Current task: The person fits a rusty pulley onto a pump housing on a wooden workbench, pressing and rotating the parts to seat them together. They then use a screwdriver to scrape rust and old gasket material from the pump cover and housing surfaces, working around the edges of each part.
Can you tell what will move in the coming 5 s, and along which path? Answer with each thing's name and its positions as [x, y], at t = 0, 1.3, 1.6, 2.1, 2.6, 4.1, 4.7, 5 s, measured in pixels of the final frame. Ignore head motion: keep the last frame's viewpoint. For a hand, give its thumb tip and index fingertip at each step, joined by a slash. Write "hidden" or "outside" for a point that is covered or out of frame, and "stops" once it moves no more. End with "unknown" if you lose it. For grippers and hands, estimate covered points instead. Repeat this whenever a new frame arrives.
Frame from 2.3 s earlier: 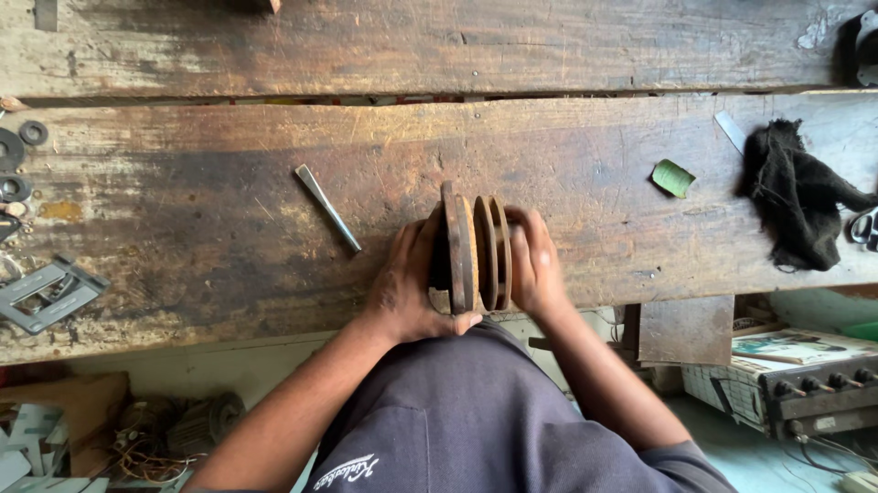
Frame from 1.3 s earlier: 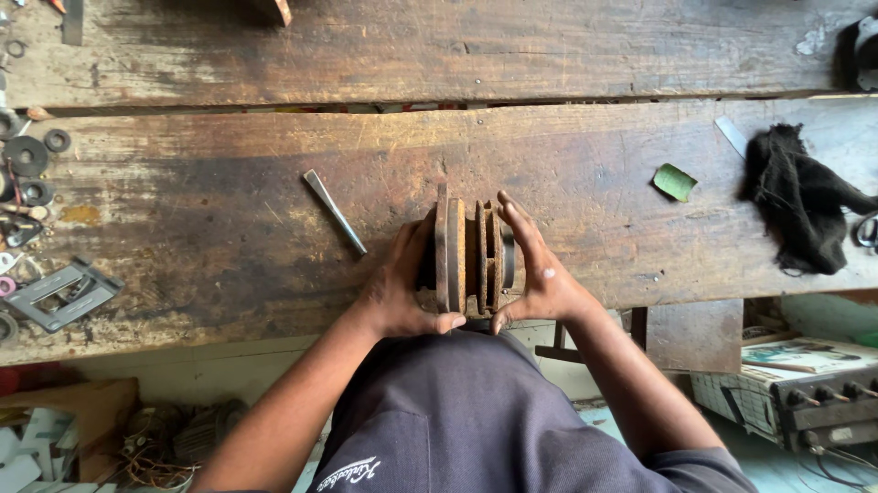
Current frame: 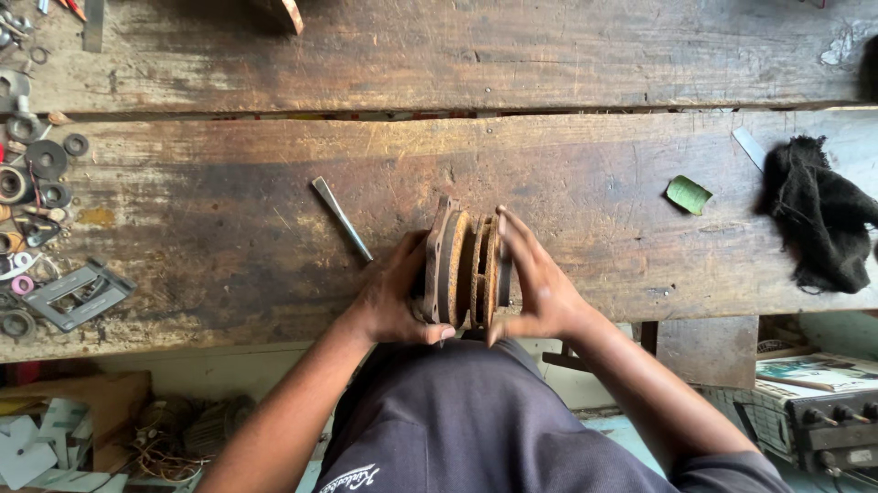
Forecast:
rusty pump cover and impeller assembly: [464, 268] [472, 268] [481, 269] [468, 268] [459, 267] [450, 269] [466, 269] [454, 268]
left hand: [452, 335]/[445, 232] [464, 334]/[447, 213] [462, 334]/[450, 211] [450, 335]/[440, 218] [436, 330]/[435, 224] [437, 335]/[435, 226] [448, 336]/[443, 215] [439, 330]/[440, 223]
right hand: [484, 337]/[501, 211] [498, 321]/[509, 210] [525, 223]/[505, 226] [509, 217]/[499, 225] [485, 242]/[501, 222] [480, 341]/[475, 240] [505, 321]/[534, 219] [466, 306]/[474, 194]

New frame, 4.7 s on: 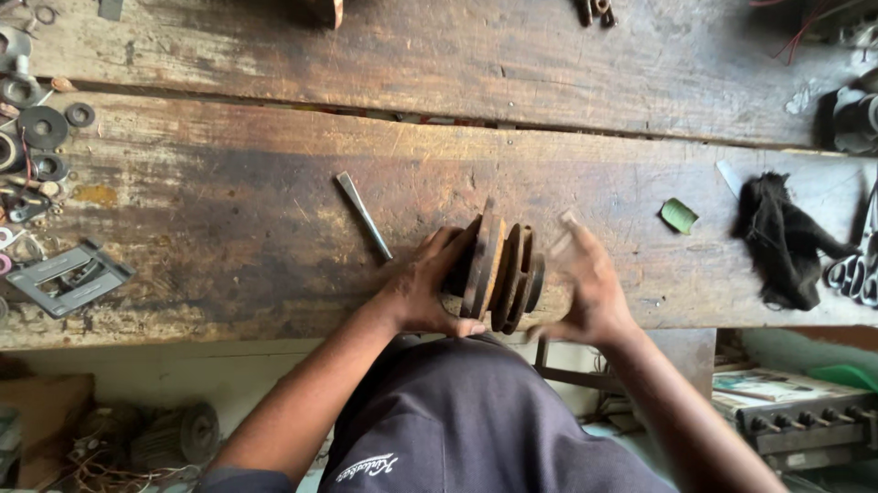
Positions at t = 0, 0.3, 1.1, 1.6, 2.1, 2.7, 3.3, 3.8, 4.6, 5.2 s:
rusty pump cover and impeller assembly: [495, 274] [487, 272] [492, 270] [484, 271] stops
left hand: [477, 337]/[474, 220] [469, 331]/[470, 228] [469, 334]/[468, 221] [461, 325]/[467, 225] [462, 328]/[462, 228] [468, 332]/[463, 229] stops
right hand: [531, 325]/[569, 230] [497, 309]/[515, 203] [523, 279]/[550, 211] [494, 313]/[514, 217] [505, 320]/[505, 249] [515, 327]/[539, 225] [523, 293]/[553, 203] [509, 319]/[526, 221] [521, 269]/[522, 245] [521, 276]/[525, 230]

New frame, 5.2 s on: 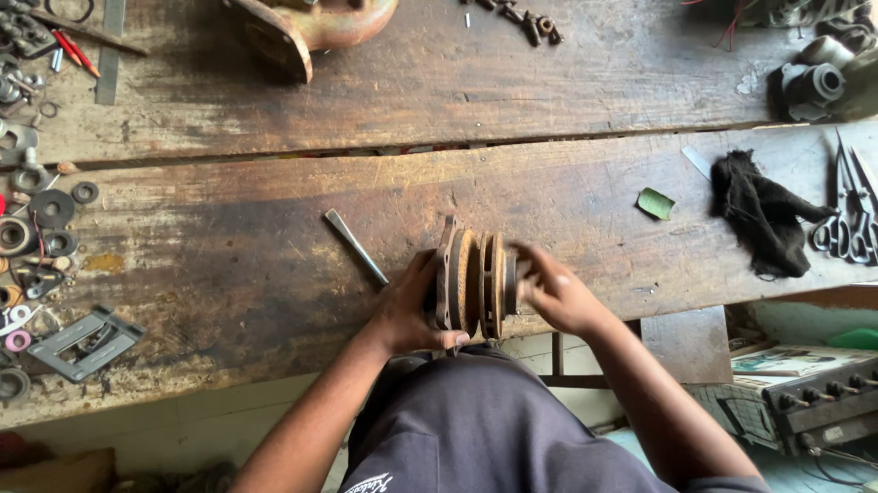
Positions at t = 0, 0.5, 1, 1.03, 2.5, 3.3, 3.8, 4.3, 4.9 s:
rusty pump cover and impeller assembly: [472, 283] [467, 283] [468, 284] [466, 284] [452, 291] [451, 288] [454, 287] [494, 274] [508, 266]
left hand: [465, 346]/[450, 252] [462, 343]/[453, 256] [459, 343]/[450, 258] [457, 342]/[449, 256] [436, 303]/[417, 280] [444, 305]/[396, 296] [440, 299]/[401, 293] [488, 276]/[469, 268] [479, 262]/[435, 234]
right hand: [510, 284]/[509, 240] [496, 280]/[508, 239] [492, 321]/[499, 243] [489, 317]/[497, 242] [505, 319]/[488, 262] [511, 314]/[486, 261] [503, 316]/[489, 249] [520, 273]/[501, 237] [546, 261]/[509, 227]

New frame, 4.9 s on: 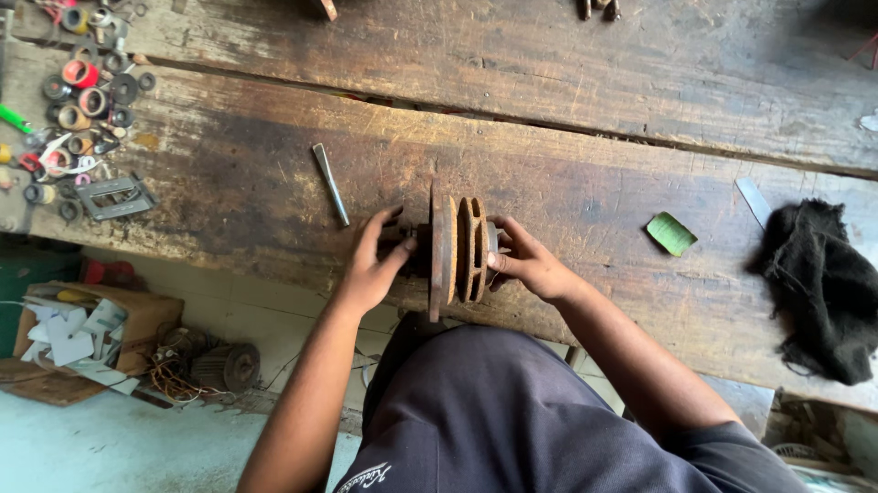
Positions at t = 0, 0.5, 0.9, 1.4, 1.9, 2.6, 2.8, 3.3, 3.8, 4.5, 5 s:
rusty pump cover and impeller assembly: [451, 249] [452, 249] [457, 256] [450, 259] [448, 242] [427, 240] [438, 242] [445, 245] [445, 244] [446, 243] [424, 232]
left hand: [418, 234]/[394, 197] [419, 237]/[431, 228] [430, 252]/[446, 237] [427, 282]/[433, 211] [429, 250]/[428, 183] [408, 239]/[417, 191] [411, 242]/[420, 191] [420, 241]/[431, 190] [423, 243]/[434, 190] [421, 241]/[434, 190] [445, 260]/[397, 159]
right hand: [479, 253]/[474, 213] [472, 249]/[481, 205] [492, 228]/[499, 206] [500, 234]/[495, 219] [493, 208]/[486, 199] [455, 251]/[471, 210] [486, 227]/[487, 211] [488, 225]/[484, 214] [491, 219]/[484, 212] [492, 214]/[469, 216] [467, 223]/[474, 239]

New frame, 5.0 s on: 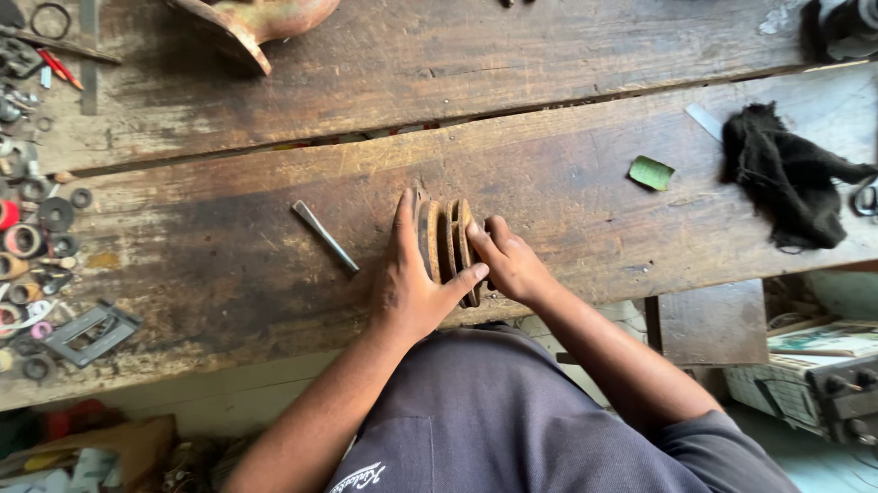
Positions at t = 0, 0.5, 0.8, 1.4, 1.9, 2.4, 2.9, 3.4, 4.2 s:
rusty pump cover and impeller assembly: [444, 249] [430, 252] [419, 255] [415, 256] [427, 252] [421, 254] [431, 252] stops
left hand: [483, 268]/[404, 189] [455, 272]/[382, 196] [449, 277]/[372, 200] [437, 262]/[371, 198] [450, 266]/[383, 200] [438, 265]/[369, 201] [447, 266]/[381, 200] stops
right hand: [477, 226]/[483, 239] [458, 245]/[471, 229] [454, 287]/[452, 218] [454, 290]/[445, 217] [454, 279]/[458, 216] [455, 274]/[455, 215] [456, 251]/[470, 221] [452, 260]/[467, 218] [456, 271]/[462, 206]

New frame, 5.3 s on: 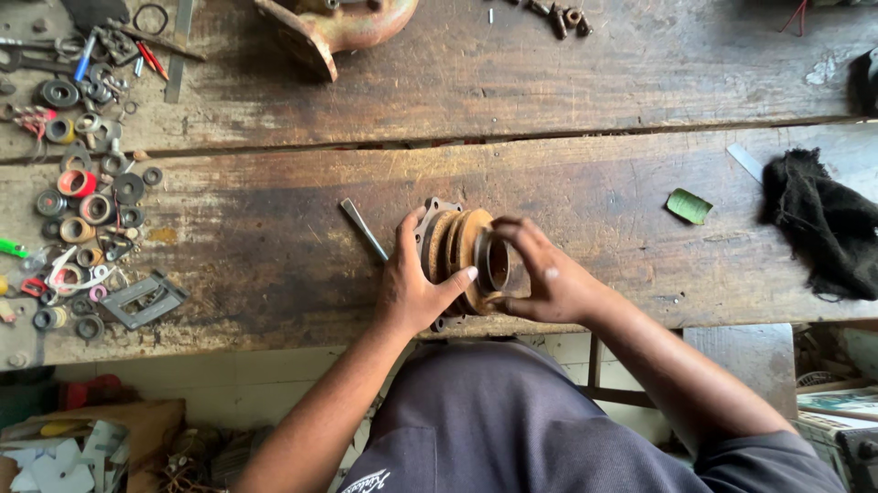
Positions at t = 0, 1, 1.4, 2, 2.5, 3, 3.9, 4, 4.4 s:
rusty pump cover and impeller assembly: [458, 260] [464, 260] [467, 257] [467, 254] [462, 256] [459, 258] [474, 257] stops
left hand: [471, 271]/[418, 207] [479, 270]/[428, 205] [484, 269]/[433, 205] [484, 270]/[434, 204] [474, 261]/[427, 203] [470, 260]/[422, 207] [482, 256]/[429, 202] stops
right hand: [493, 297]/[490, 231] [497, 288]/[495, 227] [494, 263]/[509, 228] [496, 266]/[509, 224] [488, 267]/[503, 228] [483, 283]/[492, 225] [504, 284]/[502, 216] [496, 265]/[495, 227] [511, 282]/[511, 231]

